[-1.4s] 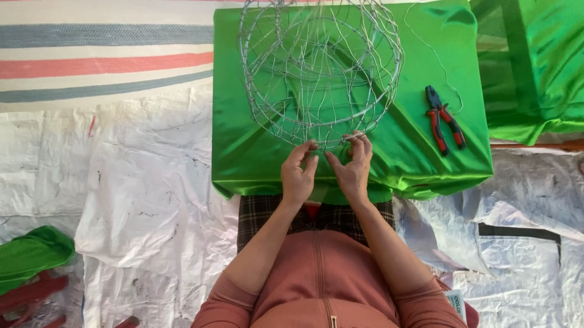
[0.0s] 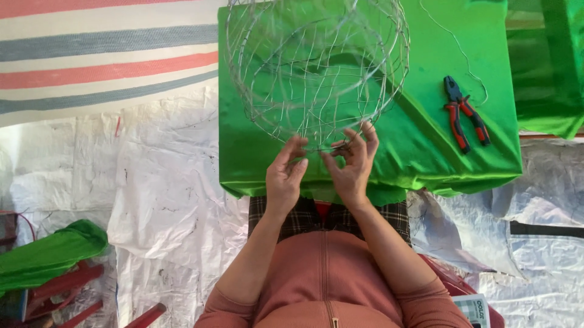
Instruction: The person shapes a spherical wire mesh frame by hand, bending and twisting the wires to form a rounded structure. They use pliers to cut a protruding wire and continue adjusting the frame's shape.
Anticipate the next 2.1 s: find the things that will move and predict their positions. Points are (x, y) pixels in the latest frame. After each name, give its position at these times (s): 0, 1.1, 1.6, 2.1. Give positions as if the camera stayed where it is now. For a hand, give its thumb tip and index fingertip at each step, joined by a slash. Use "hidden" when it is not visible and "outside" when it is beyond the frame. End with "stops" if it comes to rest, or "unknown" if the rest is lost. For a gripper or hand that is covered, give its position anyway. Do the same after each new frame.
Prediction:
spherical wire mesh frame: (318, 66) (333, 68) stops
left hand: (304, 161)/(298, 138) (328, 166)/(301, 135) (345, 170)/(327, 137) (348, 172)/(332, 138)
right hand: (322, 151)/(346, 131) (363, 153)/(393, 133) (347, 156)/(391, 126) (352, 154)/(391, 126)

